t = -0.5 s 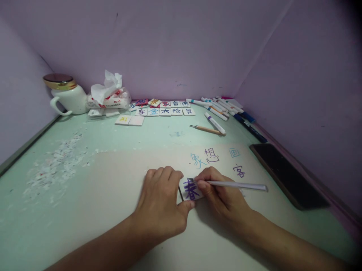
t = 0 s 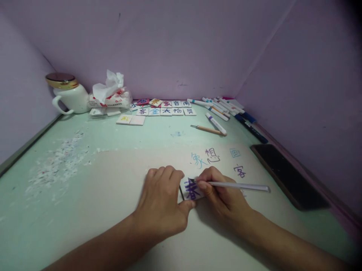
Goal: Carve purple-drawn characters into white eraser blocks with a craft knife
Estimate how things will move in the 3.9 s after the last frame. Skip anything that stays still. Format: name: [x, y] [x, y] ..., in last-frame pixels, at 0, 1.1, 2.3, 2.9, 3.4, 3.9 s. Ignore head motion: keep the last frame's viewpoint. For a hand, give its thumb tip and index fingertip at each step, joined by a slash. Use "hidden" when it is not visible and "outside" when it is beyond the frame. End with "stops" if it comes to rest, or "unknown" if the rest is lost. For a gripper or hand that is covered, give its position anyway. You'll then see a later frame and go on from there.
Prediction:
silver craft knife: [232, 184] [233, 184] [228, 165] [224, 165] [222, 162] [227, 165]
right hand: [201, 182]/[200, 187] [202, 183]/[202, 190] [206, 166]/[204, 180] [203, 170]/[204, 178] [202, 166]/[205, 176] [204, 167]/[208, 179]

